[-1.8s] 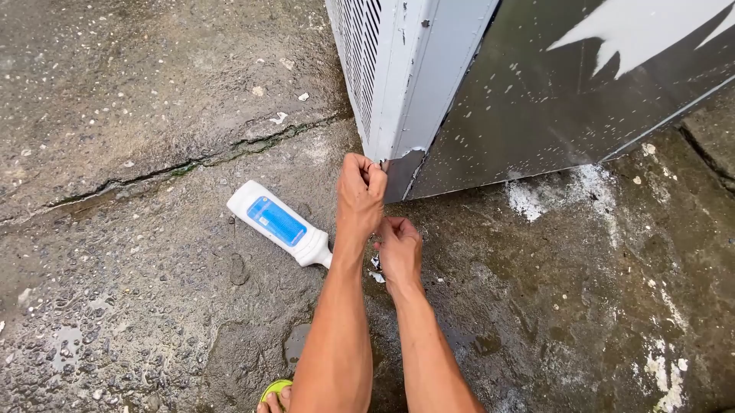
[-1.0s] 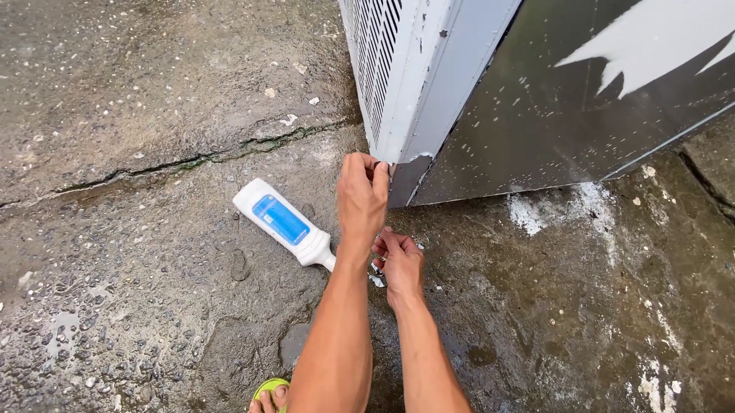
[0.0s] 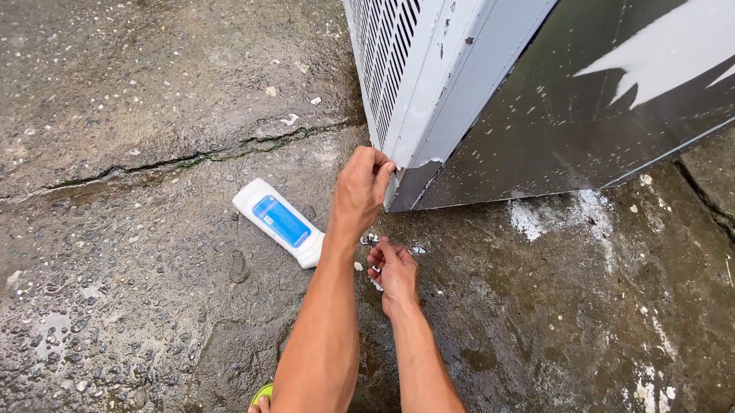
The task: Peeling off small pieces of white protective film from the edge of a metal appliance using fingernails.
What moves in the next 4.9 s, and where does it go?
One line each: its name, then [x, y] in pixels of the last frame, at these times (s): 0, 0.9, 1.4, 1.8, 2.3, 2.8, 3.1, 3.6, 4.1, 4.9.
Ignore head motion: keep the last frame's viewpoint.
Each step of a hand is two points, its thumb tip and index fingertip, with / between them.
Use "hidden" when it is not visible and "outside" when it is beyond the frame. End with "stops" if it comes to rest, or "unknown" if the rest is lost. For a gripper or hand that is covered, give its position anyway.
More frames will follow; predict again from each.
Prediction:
white protective film strip: [393, 168] [391, 163] [393, 162] [388, 165] [394, 160] [387, 160] [399, 165] [396, 170] [393, 169] [420, 184]
left hand: [391, 162]/[388, 171] [393, 165]/[391, 156] [390, 154]/[387, 161] [376, 152]/[377, 158] [389, 156]/[390, 153] [371, 143]/[376, 145] [353, 110]/[350, 106] [392, 162]/[393, 168] [386, 160]/[391, 161] [423, 169]/[414, 180]
right hand: [383, 239]/[380, 249] [378, 241]/[375, 252] [377, 245]/[374, 258] [377, 244]/[373, 257] [371, 245]/[369, 257] [376, 256]/[373, 264] [378, 242]/[375, 253] [382, 242]/[378, 254] [399, 224]/[388, 233] [423, 177]/[420, 187]

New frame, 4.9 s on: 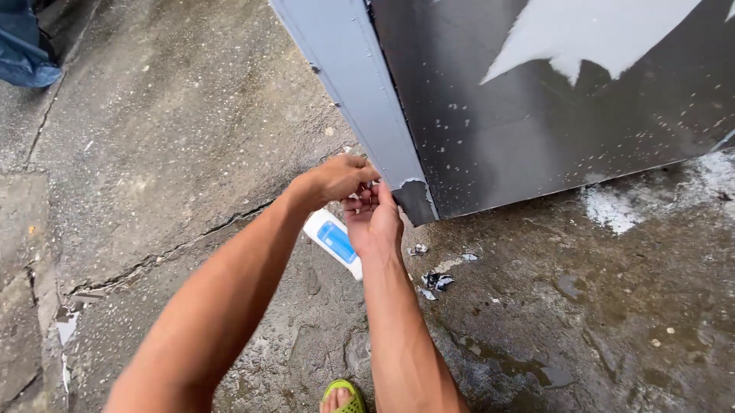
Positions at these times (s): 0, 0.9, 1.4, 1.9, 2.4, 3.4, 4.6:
white protective film strip: [370, 187] [359, 178] [333, 179] [322, 181] [318, 187] [323, 173] [296, 173]
left hand: [378, 171]/[374, 182] [362, 174]/[361, 183] [337, 172]/[334, 177] [334, 172]/[335, 185] [329, 181]/[325, 186] [321, 167]/[314, 173] [312, 165]/[309, 172]
right hand: [385, 178]/[379, 188] [364, 182]/[355, 194] [361, 183]/[349, 200] [333, 186]/[329, 204] [348, 179]/[342, 200] [346, 193]/[334, 206] [323, 184]/[310, 191]

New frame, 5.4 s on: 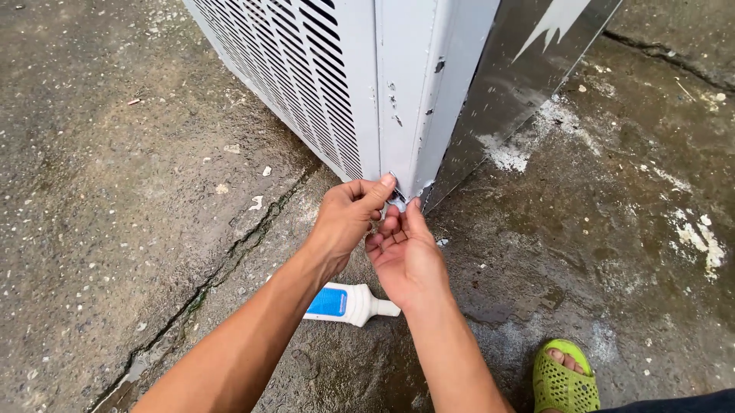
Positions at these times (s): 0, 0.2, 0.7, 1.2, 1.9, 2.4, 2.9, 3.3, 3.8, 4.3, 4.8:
white protective film strip: [396, 197] [396, 201] [393, 203] [403, 202] [406, 194] [409, 193] [408, 194] [409, 196] [419, 191] stops
left hand: [394, 179]/[391, 201] [400, 188]/[399, 202] [385, 194]/[381, 196] [414, 201]/[408, 204] [404, 197]/[401, 200] [403, 189]/[401, 199] [396, 191]/[394, 196] [393, 196]/[391, 198] [397, 193]/[385, 195] [391, 195]/[376, 194] [391, 198]/[379, 197]
right hand: [417, 196]/[402, 211] [414, 199]/[405, 215] [417, 195]/[407, 210] [417, 201]/[417, 214] [426, 192]/[425, 198] [434, 192]/[430, 195] [424, 190]/[422, 198] [431, 192]/[428, 197] [426, 196]/[438, 195] [430, 199]/[452, 195] [425, 201]/[452, 206]

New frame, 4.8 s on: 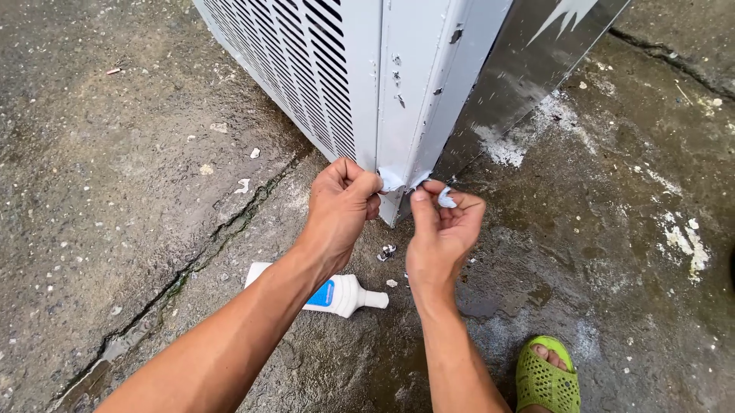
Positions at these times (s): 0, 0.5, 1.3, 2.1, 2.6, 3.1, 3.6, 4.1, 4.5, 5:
white protective film strip: [407, 182] [406, 184] [408, 188] [405, 180] [385, 170] [387, 170] [384, 178] [385, 170] [393, 182] [401, 193]
left hand: [380, 186]/[368, 184] [380, 186]/[370, 185] [396, 163]/[403, 189] [382, 170]/[375, 181] [368, 160]/[361, 169] [351, 149]/[343, 156] [400, 186]/[366, 158] [374, 162]/[373, 163] [387, 166]/[381, 170] [384, 177]/[374, 190]
right hand: [416, 192]/[443, 198] [418, 190]/[440, 201] [431, 169]/[417, 194] [429, 179]/[432, 186] [477, 155]/[457, 179] [425, 171]/[424, 190] [384, 206]/[396, 214] [386, 205]/[396, 213] [410, 184]/[383, 179] [425, 178]/[397, 178]

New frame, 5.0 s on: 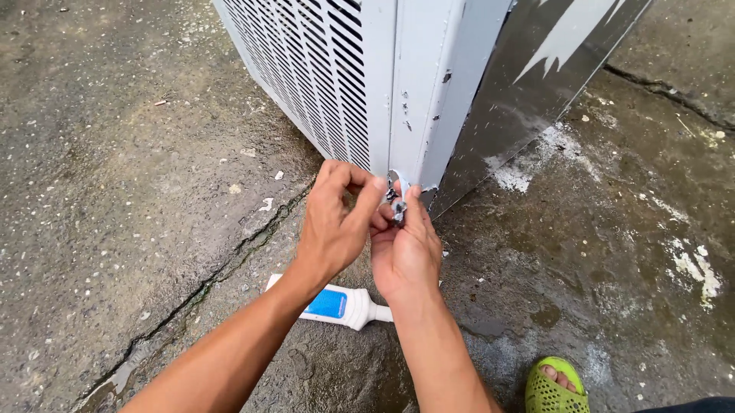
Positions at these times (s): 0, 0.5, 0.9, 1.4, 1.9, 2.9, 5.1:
white protective film strip: [399, 197] [398, 214] [398, 200] [412, 208] [421, 191] [454, 202] hidden
left hand: [382, 181]/[374, 193] [405, 190]/[398, 204] [392, 215]/[380, 225] [416, 193]/[405, 204] [421, 192]/[415, 208] [467, 183]/[456, 210] [572, 146]/[564, 156]
right hand: [420, 185]/[396, 186] [422, 206]/[398, 212] [422, 198]/[403, 197] [421, 196]/[409, 206] [427, 200]/[420, 206] [453, 194]/[452, 207] [448, 197]/[450, 208]

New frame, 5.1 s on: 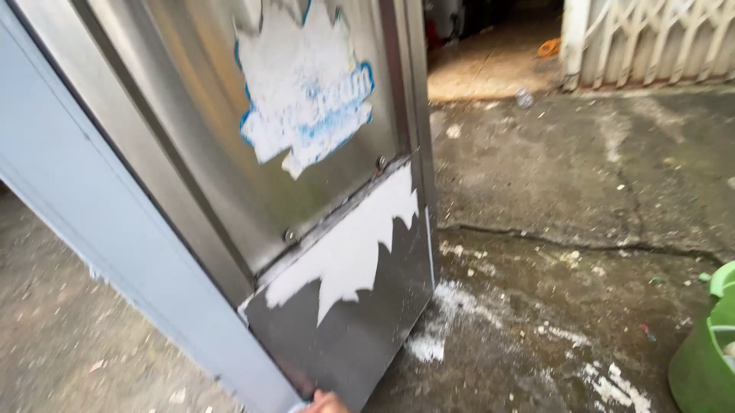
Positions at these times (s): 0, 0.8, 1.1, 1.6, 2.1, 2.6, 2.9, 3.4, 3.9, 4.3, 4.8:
white protective film strip: hidden [294, 408] [289, 410] outside [314, 382] outside outside outside stops
left hand: [356, 356]/[359, 362] outside [279, 412]/outside outside outside outside outside outside outside outside outside
right hand: [312, 403]/outside [306, 379]/[303, 400] [300, 390]/[302, 405] [297, 407]/outside [327, 357]/[326, 386] [273, 410]/outside [278, 400]/outside [274, 395]/outside stops

